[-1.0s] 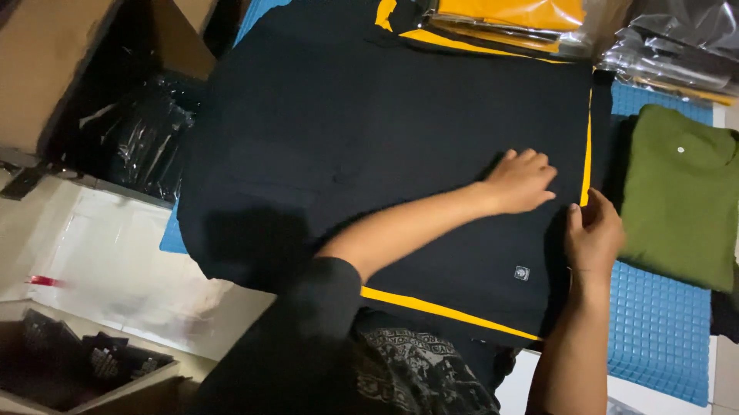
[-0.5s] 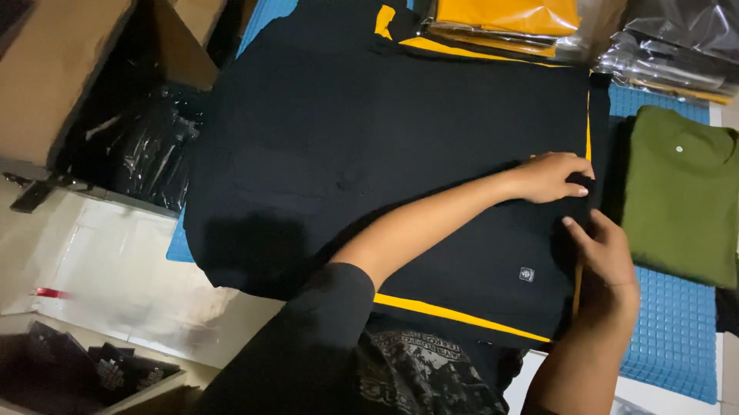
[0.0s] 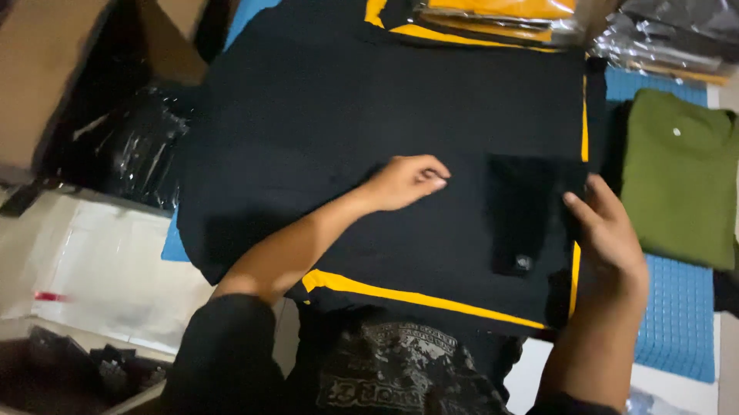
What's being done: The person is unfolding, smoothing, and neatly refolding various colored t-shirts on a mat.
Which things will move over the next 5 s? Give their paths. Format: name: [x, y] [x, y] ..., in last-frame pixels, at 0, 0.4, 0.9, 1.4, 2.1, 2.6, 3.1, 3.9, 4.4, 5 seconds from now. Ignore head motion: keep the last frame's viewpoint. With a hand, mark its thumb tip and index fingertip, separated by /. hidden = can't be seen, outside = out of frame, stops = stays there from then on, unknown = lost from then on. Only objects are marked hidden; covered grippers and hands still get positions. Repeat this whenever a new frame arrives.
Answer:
flat black rectangular sheet: [533, 210] [437, 208] [417, 196] stops
left hand: [438, 185]/[445, 176] [398, 166]/[400, 161] [376, 172]/[362, 144] [375, 148]/[370, 137] [382, 192]/[355, 182] [372, 198]/[353, 190] [378, 144]/[363, 137] [369, 135]/[363, 135] [403, 172]/[401, 138] [397, 189]/[394, 148]
right hand: [568, 200]/[564, 177] [427, 182]/[430, 146] [469, 158]/[480, 142] [451, 146]/[457, 144] [442, 165]/[451, 160] [442, 167]/[450, 157] [400, 203]/[423, 157] [357, 228]/[351, 219] [426, 190]/[449, 154] [423, 203]/[449, 158]

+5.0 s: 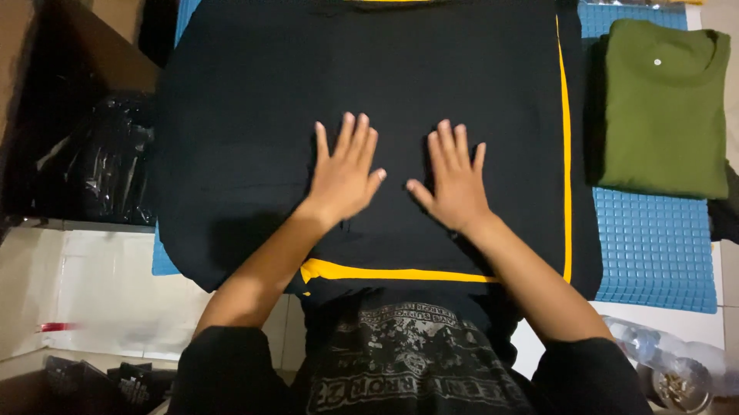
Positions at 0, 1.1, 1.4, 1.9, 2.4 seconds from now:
flat black rectangular sheet: [401, 178] [402, 180] [464, 177] [482, 146] [375, 163]
left hand: [382, 174]/[373, 131] [354, 204]/[354, 169] [413, 203]/[415, 164] [409, 139]/[424, 136] [339, 157]/[339, 130]
right hand: [411, 185]/[432, 134] [446, 176]/[442, 166] [511, 169]/[521, 147] [489, 155]/[493, 117] [463, 127]/[454, 102]

